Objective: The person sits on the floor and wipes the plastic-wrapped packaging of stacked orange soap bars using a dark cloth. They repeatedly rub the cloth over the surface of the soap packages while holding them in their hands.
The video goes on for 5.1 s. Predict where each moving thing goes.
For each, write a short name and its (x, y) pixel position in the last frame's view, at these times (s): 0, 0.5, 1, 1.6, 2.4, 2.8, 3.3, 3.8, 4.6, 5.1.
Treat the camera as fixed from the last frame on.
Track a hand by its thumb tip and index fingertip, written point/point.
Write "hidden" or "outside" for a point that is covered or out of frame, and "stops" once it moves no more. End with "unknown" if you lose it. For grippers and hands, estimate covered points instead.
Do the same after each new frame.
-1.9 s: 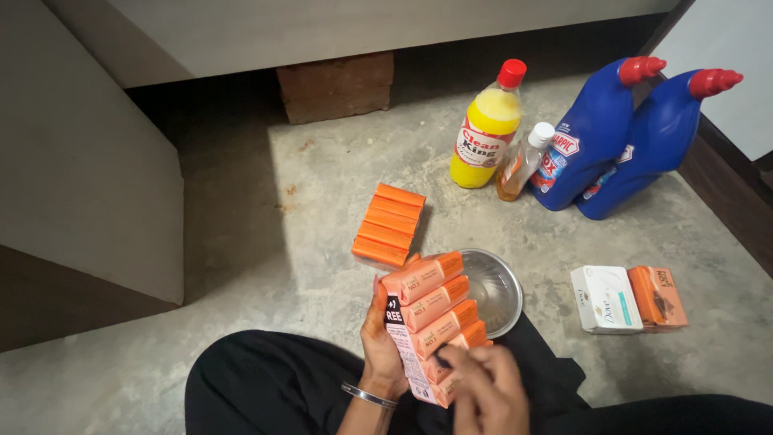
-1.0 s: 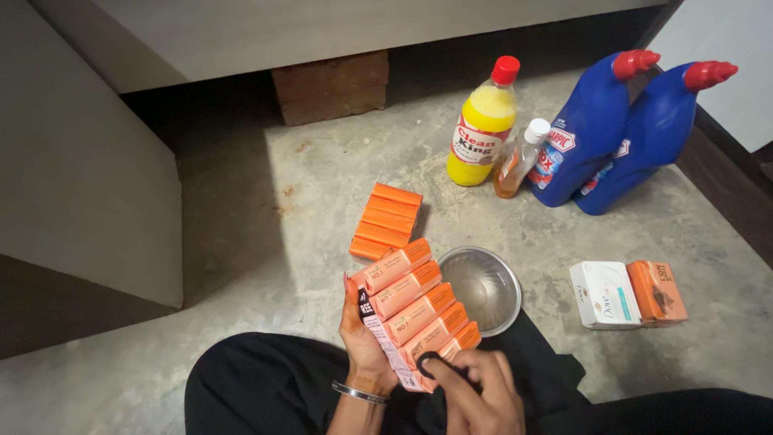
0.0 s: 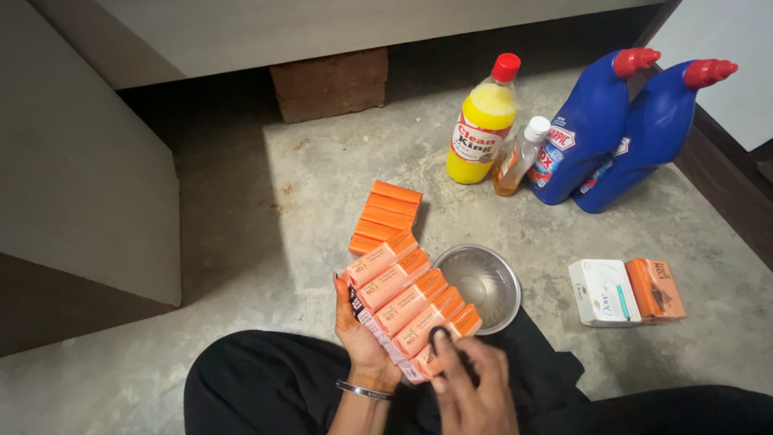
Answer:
peach-orange wrapped soap multipack: (408, 304) (413, 306) (430, 327) (437, 331) (453, 345) (446, 342) (443, 336) (448, 335) (447, 334) (434, 327)
black cloth: (440, 337) (436, 345) (480, 311) (479, 306) (489, 307) (455, 315) (454, 303) (486, 285) (483, 290) (439, 320)
left hand: (335, 280)/(382, 257) (338, 283)/(384, 260) (365, 281)/(419, 256) (373, 284)/(429, 260) (402, 289)/(452, 271) (404, 289)/(451, 272) (398, 287)/(444, 268) (395, 287)/(442, 264) (395, 300)/(438, 264) (400, 301)/(427, 273)
right hand: (439, 380)/(439, 345) (433, 385)/(438, 348) (477, 351)/(480, 311) (493, 342)/(481, 307) (492, 338)/(489, 307) (474, 344)/(462, 317) (474, 342)/(457, 309) (494, 312)/(486, 286) (506, 314)/(490, 287) (467, 355)/(444, 319)

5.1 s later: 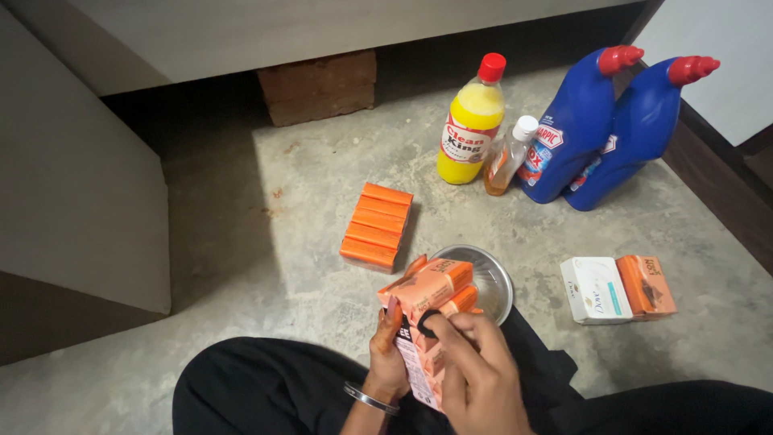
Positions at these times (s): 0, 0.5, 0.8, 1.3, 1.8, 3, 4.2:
peach-orange wrapped soap multipack: (425, 329) (439, 335) (432, 332) (431, 324) (440, 324) (435, 310) (450, 317)
black cloth: (429, 321) (473, 288) (449, 305) (454, 306) (474, 263) (444, 303) (478, 290)
left hand: (390, 304)/(417, 274) (393, 299)/(422, 279) (393, 300)/(421, 271) (394, 290)/(423, 261) (403, 300)/(430, 275) (418, 303)/(435, 264) (459, 342)/(451, 272)
right hand: (457, 356)/(433, 320) (495, 314)/(479, 285) (475, 338)/(454, 304) (464, 333)/(460, 306) (494, 291)/(481, 253) (452, 334)/(445, 305) (501, 312)/(474, 285)

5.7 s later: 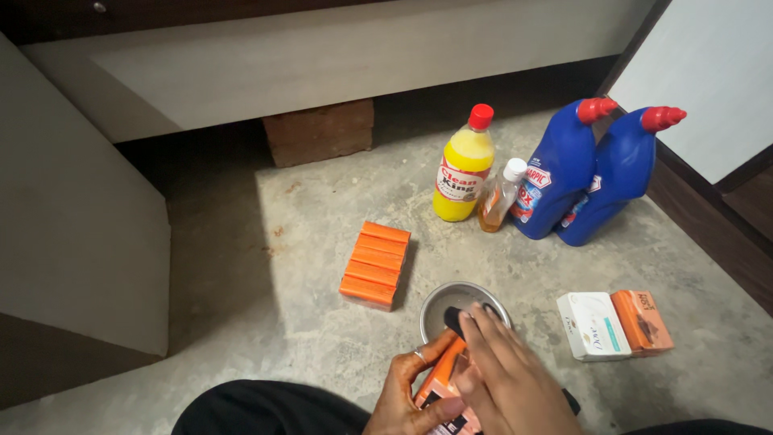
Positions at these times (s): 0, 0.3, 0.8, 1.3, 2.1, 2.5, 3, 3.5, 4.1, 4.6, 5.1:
peach-orange wrapped soap multipack: (444, 393) (436, 383) (445, 393) (442, 377) (444, 367) (431, 366) (426, 374) (423, 370) (422, 365) (421, 363) (406, 360)
black cloth: (455, 319) (434, 351) (447, 315) (510, 386) (497, 383) (444, 337) (437, 314) (441, 307) (459, 329) (464, 327) (428, 358)
left hand: (462, 402)/(437, 337) (437, 381)/(433, 330) (432, 385)/(439, 338) (371, 334)/(432, 316) (393, 324)/(429, 314) (383, 326)/(425, 319) (380, 329)/(425, 319) (377, 325)/(427, 320) (368, 328)/(414, 316) (363, 329)/(409, 314) (350, 331)/(394, 310)
right hand: (466, 376)/(472, 319) (451, 412)/(448, 351) (464, 341)/(461, 311) (507, 350)/(482, 331) (466, 389)/(493, 333) (429, 414)/(449, 338) (424, 384)/(449, 309) (424, 371)/(451, 305) (429, 390)/(451, 332) (427, 393)/(460, 327) (416, 426)/(434, 355)

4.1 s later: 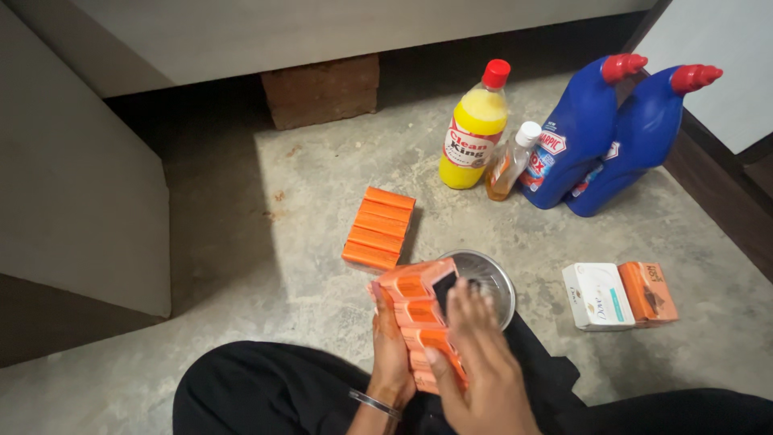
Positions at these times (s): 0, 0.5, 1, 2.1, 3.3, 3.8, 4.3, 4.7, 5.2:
peach-orange wrapped soap multipack: (425, 326) (424, 324) (409, 321) (408, 313) (404, 313) (416, 320) (423, 327) (425, 327) (413, 317)
black cloth: (465, 290) (471, 288) (433, 318) (438, 330) (428, 331) (476, 339) (488, 347) (471, 336) (464, 358)
left hand: (371, 289)/(417, 278) (365, 290)/(412, 276) (352, 291)/(397, 272) (348, 290)/(387, 269) (350, 290)/(400, 268) (345, 288)/(400, 269) (354, 286)/(411, 269) (357, 284)/(417, 273) (348, 283)/(405, 267)
right hand: (433, 350)/(458, 293) (430, 353)/(466, 288) (419, 384)/(439, 315) (437, 374)/(440, 339) (439, 373)/(431, 336) (479, 358)/(485, 335) (478, 351)/(473, 325) (482, 352)/(473, 331) (478, 379)/(468, 359)

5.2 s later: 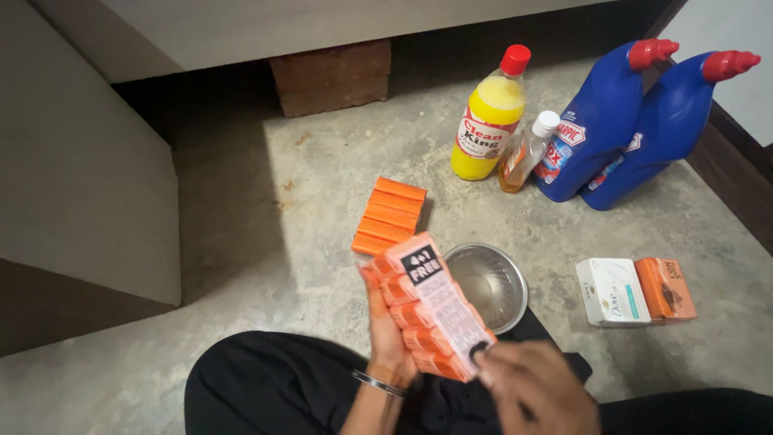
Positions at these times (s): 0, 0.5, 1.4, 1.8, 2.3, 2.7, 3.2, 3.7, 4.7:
peach-orange wrapped soap multipack: (428, 309) (429, 309) (426, 306) (426, 304) (433, 310) (440, 316) (447, 321) (459, 335) (458, 333)
black cloth: (479, 352) (492, 340) (464, 357) (468, 355) (470, 359) (470, 358) (469, 340) (471, 312) (504, 319)
left hand: (362, 273)/(420, 258) (362, 273)/(420, 259) (356, 275)/(407, 255) (359, 272)/(413, 254) (369, 275)/(423, 261) (375, 277)/(428, 264) (385, 281)/(438, 268) (407, 282)/(448, 278) (408, 282)/(448, 278)
right hand: (494, 374)/(484, 353) (498, 360)/(499, 336) (469, 379)/(467, 362) (475, 389)/(469, 361) (481, 383)/(472, 365) (484, 373)/(473, 358) (485, 360)/(475, 339) (486, 325)/(478, 305) (480, 300)/(483, 283)

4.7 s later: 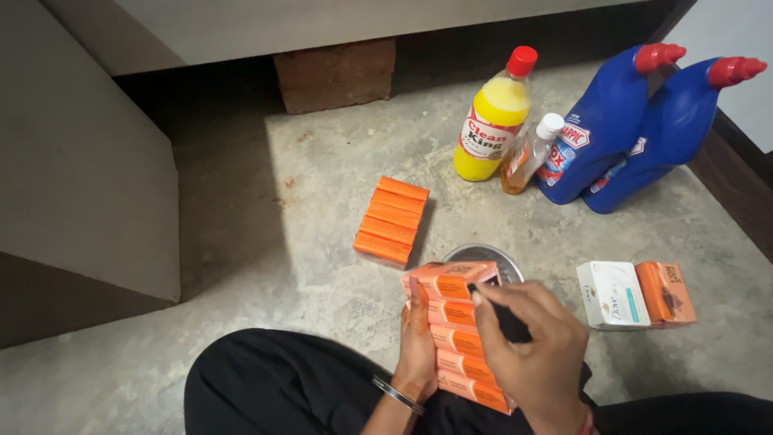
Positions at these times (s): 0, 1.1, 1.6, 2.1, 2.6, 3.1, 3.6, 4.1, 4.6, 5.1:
peach-orange wrapped soap multipack: (459, 332) (458, 332) (459, 340) (456, 342) (451, 340) (458, 343) (465, 346) stops
black cloth: (507, 319) (499, 320) (516, 323) (499, 302) (512, 319) (513, 305) (512, 318) (529, 310) (530, 319) (515, 338)
left hand: (410, 282)/(449, 278) (408, 280)/(445, 274) (412, 285)/(451, 278) (402, 285)/(447, 271) (387, 281)/(450, 273) (394, 280)/(455, 273) (405, 282)/(459, 277) (411, 282)/(465, 283) (413, 283)/(466, 283) (419, 287)/(459, 286)
right hand: (483, 301)/(487, 284) (497, 320)/(491, 298) (495, 302)/(495, 282) (496, 308)/(490, 283) (500, 320)/(506, 293) (502, 309)/(505, 283) (506, 307)/(502, 289) (510, 304)/(538, 277) (510, 311)/(537, 282) (485, 325)/(512, 297)

